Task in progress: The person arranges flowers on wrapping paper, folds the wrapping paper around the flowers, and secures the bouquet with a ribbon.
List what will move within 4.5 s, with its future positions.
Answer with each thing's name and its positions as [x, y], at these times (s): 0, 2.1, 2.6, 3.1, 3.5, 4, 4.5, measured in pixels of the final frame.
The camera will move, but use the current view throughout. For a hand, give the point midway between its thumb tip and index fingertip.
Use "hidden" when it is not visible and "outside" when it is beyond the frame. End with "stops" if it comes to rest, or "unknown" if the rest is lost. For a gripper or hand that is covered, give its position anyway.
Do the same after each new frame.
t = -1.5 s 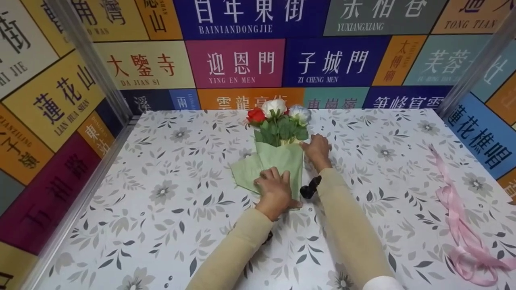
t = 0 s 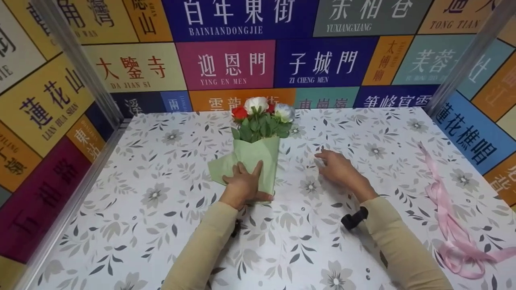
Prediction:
rose bouquet in green wrapping paper: [256, 151] [183, 150] stops
pink satin ribbon: [453, 230] hidden [438, 225] [369, 202] [327, 195] [301, 185] [293, 158]
left hand: [272, 176] [199, 172] [205, 172] [264, 171] [291, 166] [278, 151] [247, 135]

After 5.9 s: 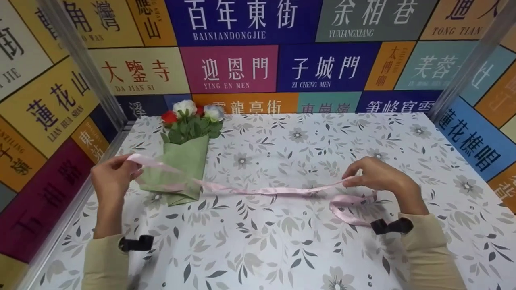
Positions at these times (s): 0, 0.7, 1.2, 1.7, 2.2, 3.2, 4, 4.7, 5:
left hand: [139, 154] [110, 194] [105, 193] [103, 196] [113, 185] [155, 172] [168, 171] [179, 172] [183, 182]
right hand: [346, 179] [391, 187] [426, 184] unknown

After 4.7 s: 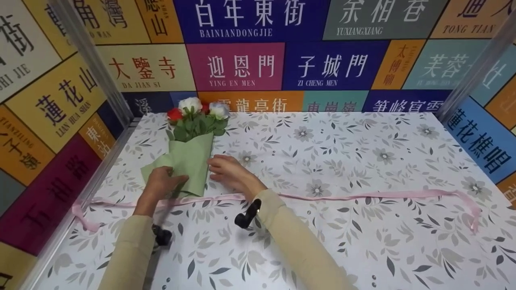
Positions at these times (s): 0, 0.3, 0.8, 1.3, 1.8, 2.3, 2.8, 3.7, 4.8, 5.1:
rose bouquet in green wrapping paper: [190, 150] [191, 149] [194, 150] [204, 140] [223, 127] [248, 123] [261, 120] [286, 126] [321, 161] [314, 174]
left hand: [185, 169] [188, 178] [194, 176] [202, 166] [219, 139] [239, 134] [256, 136] [276, 139] [308, 161] [300, 171]
right hand: [216, 156] [212, 159] [207, 159] [222, 155] [242, 145] [264, 145] [283, 143] [292, 139] [332, 169] [323, 180]

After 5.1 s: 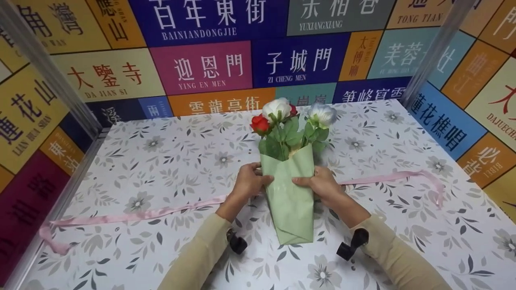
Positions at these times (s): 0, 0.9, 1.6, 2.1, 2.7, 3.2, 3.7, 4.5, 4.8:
rose bouquet in green wrapping paper: [289, 168] [274, 179] stops
pink satin ribbon: [262, 193] [262, 193] [253, 194] [253, 190] [254, 183] [252, 181] [254, 180] [251, 177] [252, 173]
left hand: [275, 166] [248, 188] [237, 193] [237, 182] [242, 160] [249, 160] [253, 160] [258, 158] [260, 160]
right hand: [299, 173] [309, 171] [377, 185] [376, 183] [360, 167] [339, 157] [321, 145] [287, 143] [273, 146]

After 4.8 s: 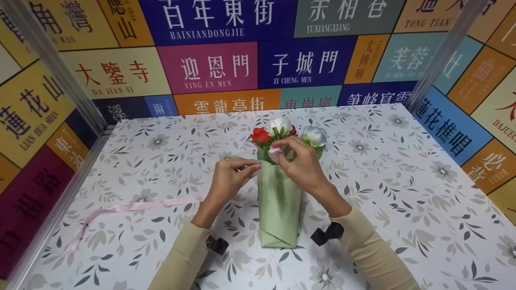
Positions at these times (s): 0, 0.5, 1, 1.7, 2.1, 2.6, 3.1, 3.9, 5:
left hand: [265, 161] [265, 160] [264, 159] [259, 157] [260, 158] [254, 158] [249, 159] stops
right hand: [279, 147] [270, 156] [266, 158] [265, 168] [280, 159] [292, 167] [291, 182] [288, 178] [291, 155]

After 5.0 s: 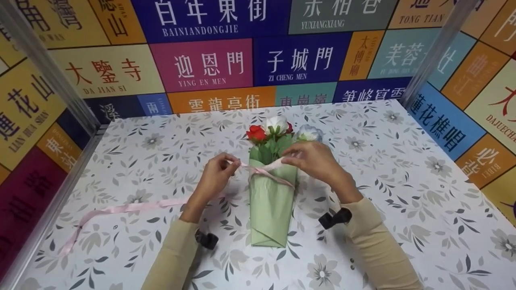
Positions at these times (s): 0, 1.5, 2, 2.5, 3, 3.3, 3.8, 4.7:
rose bouquet in green wrapping paper: [272, 177] [272, 177] [272, 177] [273, 171] [279, 168] stops
pink satin ribbon: [263, 171] [270, 181] [269, 178] [273, 176] [276, 176] stops
left hand: [245, 160] [248, 186] [242, 178] [238, 174] [205, 178] [202, 179] [222, 168] [258, 165]
right hand: [287, 153] [301, 174] [309, 173] [324, 173] [347, 174] [349, 174] [335, 169] [324, 176]

